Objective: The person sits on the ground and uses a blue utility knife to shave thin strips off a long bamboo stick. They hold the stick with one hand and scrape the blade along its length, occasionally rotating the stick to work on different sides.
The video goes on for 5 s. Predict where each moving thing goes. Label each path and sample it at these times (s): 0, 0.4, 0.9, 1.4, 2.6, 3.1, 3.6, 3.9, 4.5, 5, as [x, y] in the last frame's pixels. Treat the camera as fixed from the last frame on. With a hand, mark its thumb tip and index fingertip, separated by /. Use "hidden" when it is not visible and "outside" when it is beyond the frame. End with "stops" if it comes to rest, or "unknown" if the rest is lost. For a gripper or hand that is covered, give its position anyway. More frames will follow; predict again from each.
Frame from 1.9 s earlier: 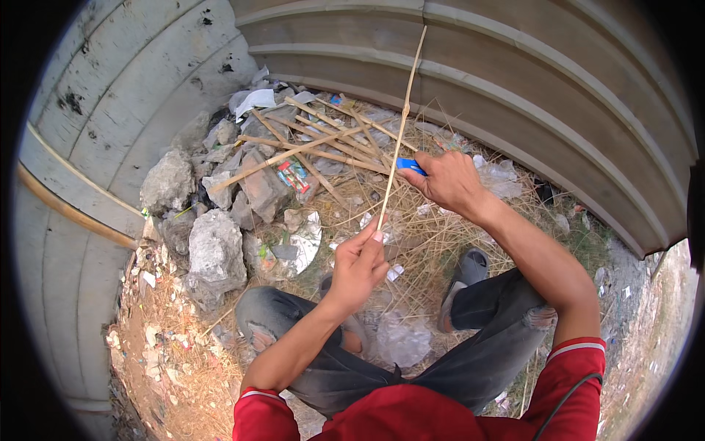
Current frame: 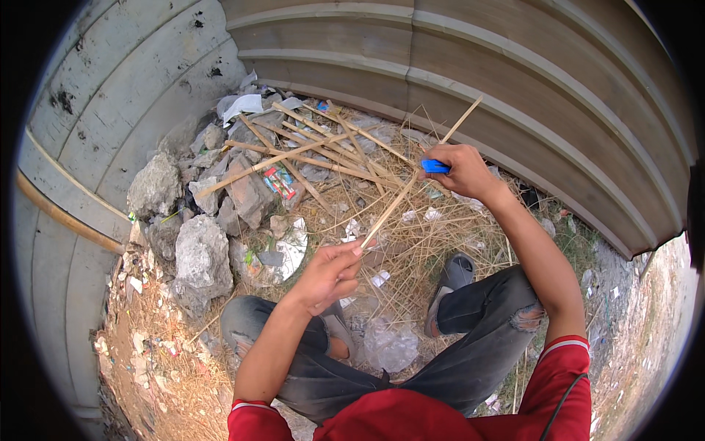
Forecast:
long bamboo stick: [401, 195] [405, 208] [420, 200] [396, 195] [358, 191] [360, 197] [368, 188] [357, 186] stops
blue utility knife: [436, 166] [439, 175] [449, 146] [447, 151] hidden hidden hidden hidden hidden hidden
dark machete: hidden hidden hidden hidden hidden hidden [561, 263] [517, 193] [434, 257] [392, 267]
thin bamboo sliver: hidden hidden [425, 118] [429, 112] [404, 188] stops
left hand: [360, 253]/[374, 245] [358, 253]/[379, 250] [378, 257]/[391, 249] [284, 237]/[353, 208] [320, 164]/[318, 160] [357, 171]/[354, 168] [365, 147]/[355, 146] [351, 140]/[342, 140] [356, 152]/[351, 149] [352, 144]/[347, 145]
right hand: [424, 176]/[427, 162] [428, 190]/[428, 184] [430, 149]/[432, 163] [426, 150]/[429, 161] [491, 354]/[507, 350] [495, 357]/[506, 359] [575, 298]/[576, 313] [530, 259]/[514, 272] [446, 297]/[431, 312] [409, 291]/[400, 310]

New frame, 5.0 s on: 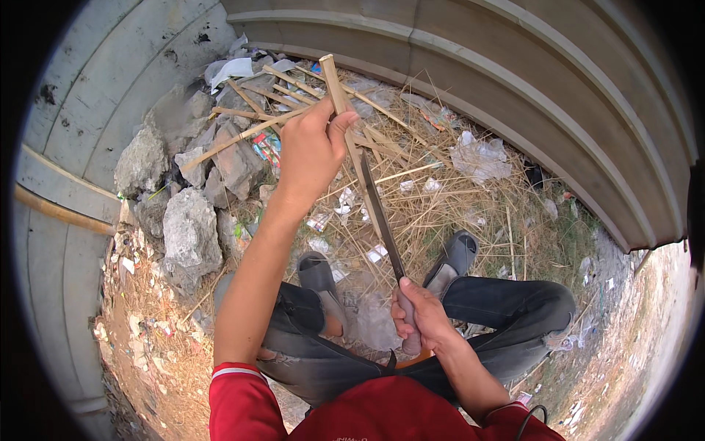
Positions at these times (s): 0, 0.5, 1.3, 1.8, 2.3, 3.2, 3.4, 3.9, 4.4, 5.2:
long bamboo stick: [355, 157] [332, 140] [359, 164] [364, 170] [357, 158] [342, 152] [342, 151] [348, 152] [345, 156] [348, 161]
dark machete: [391, 248] [508, 186] [460, 206] [392, 256] [428, 221] [383, 247] [396, 245] [376, 251] [378, 212] [434, 188]
left hand: [351, 109]/[345, 110] [326, 106]/[322, 109] [358, 138]/[354, 132] [360, 138]/[359, 133] [353, 123]/[347, 121] [338, 121]/[334, 122] [335, 120]/[334, 122] [340, 119]/[337, 120] [336, 122]/[333, 121] [342, 126]/[335, 126]
right hand: [409, 276]/[398, 295] [489, 274]/[450, 283] [453, 297]/[431, 300] [409, 286]/[393, 306] [405, 292]/[401, 295] [392, 275]/[389, 289] [410, 262]/[398, 283] [379, 273]/[377, 284] [389, 256]/[376, 271] [417, 256]/[397, 268]

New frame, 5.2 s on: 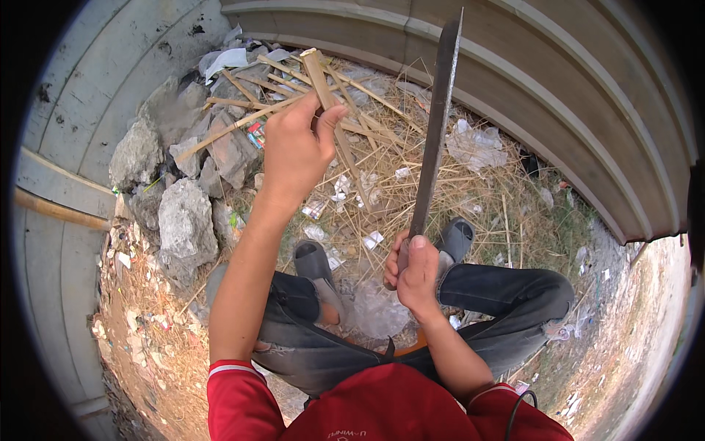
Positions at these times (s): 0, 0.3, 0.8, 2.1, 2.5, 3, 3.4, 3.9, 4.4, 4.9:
long bamboo stick: [343, 143] [346, 139] [345, 146] [342, 158] [340, 153] [343, 150] [341, 152] [343, 153] [341, 160] [349, 160]
dark machete: [430, 171] [380, 249] [440, 188] [416, 203] [385, 253] [389, 254] [439, 205] [459, 178] [444, 191] [410, 233]
left hand: [336, 108]/[329, 108] [345, 109]/[340, 108] [327, 118]/[325, 120] [336, 125]/[329, 124] [336, 116]/[328, 117] [333, 121]/[332, 119] [329, 121]/[327, 120] [336, 124]/[331, 122] [340, 123]/[335, 121] [342, 121]/[340, 119]
right hand: [414, 238]/[394, 252] [387, 262]/[380, 281] [425, 250]/[403, 262] [416, 231]/[401, 250] [389, 264]/[384, 282] [390, 264]/[382, 282] [399, 269]/[384, 274] [430, 263]/[399, 264] [429, 270]/[405, 275] [420, 271]/[401, 288]

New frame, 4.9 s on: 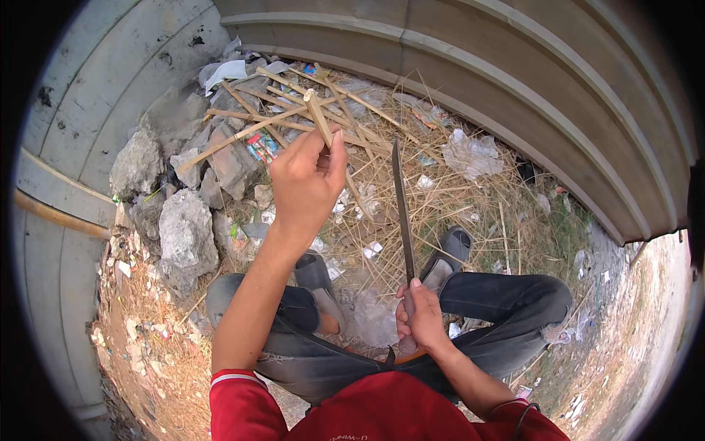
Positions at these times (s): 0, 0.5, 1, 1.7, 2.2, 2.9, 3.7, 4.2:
long bamboo stick: [346, 172] [346, 152] [334, 157] [333, 161] [339, 158] [310, 166] [312, 184] [356, 334]
dark machete: [407, 243] [376, 251] [383, 245] [398, 234] [376, 267] [380, 262] [462, 202] [536, 273]
left hand: [339, 135]/[337, 132] [299, 127]/[343, 158] [318, 138]/[336, 164] [322, 148]/[335, 170] [327, 148]/[338, 169] [299, 154]/[318, 175] [294, 163]/[311, 187] [338, 216]/[335, 223]
right hand: [417, 279]/[399, 297] [386, 283]/[372, 301] [400, 272]/[385, 295] [404, 289]/[392, 308] [395, 300]/[385, 315] [386, 282]/[377, 301] [463, 246]/[468, 256] [531, 294]/[542, 293]

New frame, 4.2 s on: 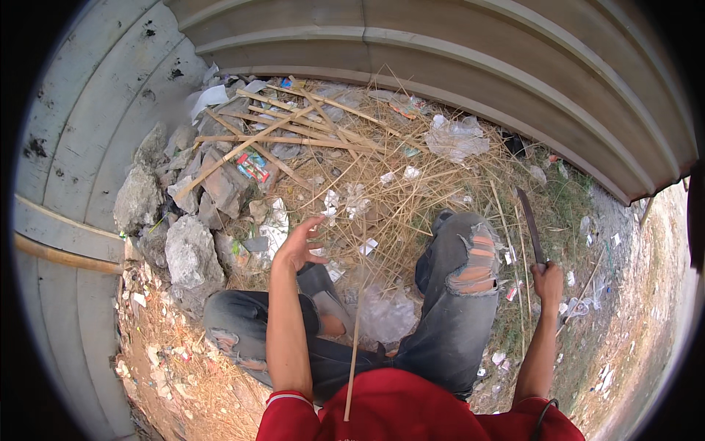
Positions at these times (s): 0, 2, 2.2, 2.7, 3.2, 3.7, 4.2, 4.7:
long bamboo stick: [357, 331] [297, 238] [317, 222] [297, 205] [321, 190] [311, 189] [324, 190] [368, 238]
blue utility knife: hidden [467, 291] [466, 293] [472, 144] [350, 133] [347, 185] [346, 185] [466, 76]
dark machete: [536, 245] [508, 268] [508, 268] hidden hidden hidden hidden hidden
left hand: [321, 218]/[322, 226] [292, 260]/[323, 251] [313, 242]/[342, 226] [292, 214]/[316, 188] [318, 219]/[330, 186] [304, 200]/[319, 175] [318, 200]/[330, 179] [343, 264]/[355, 240]
right hand: [534, 267]/[545, 264] [470, 297]/[474, 287] [474, 294]/[479, 284] [469, 156]/[468, 147] [318, 152]/[332, 163] [336, 194]/[358, 193] [339, 194]/[367, 188] [463, 75]/[473, 96]

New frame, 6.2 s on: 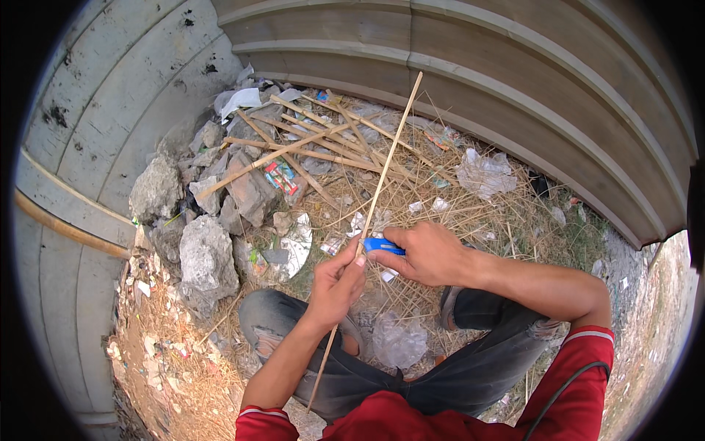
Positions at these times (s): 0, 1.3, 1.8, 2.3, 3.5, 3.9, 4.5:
long bamboo stick: [362, 239] [359, 241] [362, 242] [359, 259] [367, 259] [366, 256] [379, 269]
blue utility knife: [383, 246] [381, 240] [387, 212] [493, 131] [479, 135] [414, 184] [503, 138]
left hand: [362, 260]/[366, 235] [365, 256]/[357, 229] [368, 257]/[362, 232] [361, 281]/[364, 254] [356, 282]/[374, 265] [361, 279]/[373, 261] [362, 308]/[375, 287]
right hand: [376, 258]/[395, 249] [378, 251]/[395, 244] [384, 215]/[403, 213] [489, 135]/[497, 157] [474, 143]/[483, 160] [409, 189]/[422, 194] [500, 136]/[503, 157]

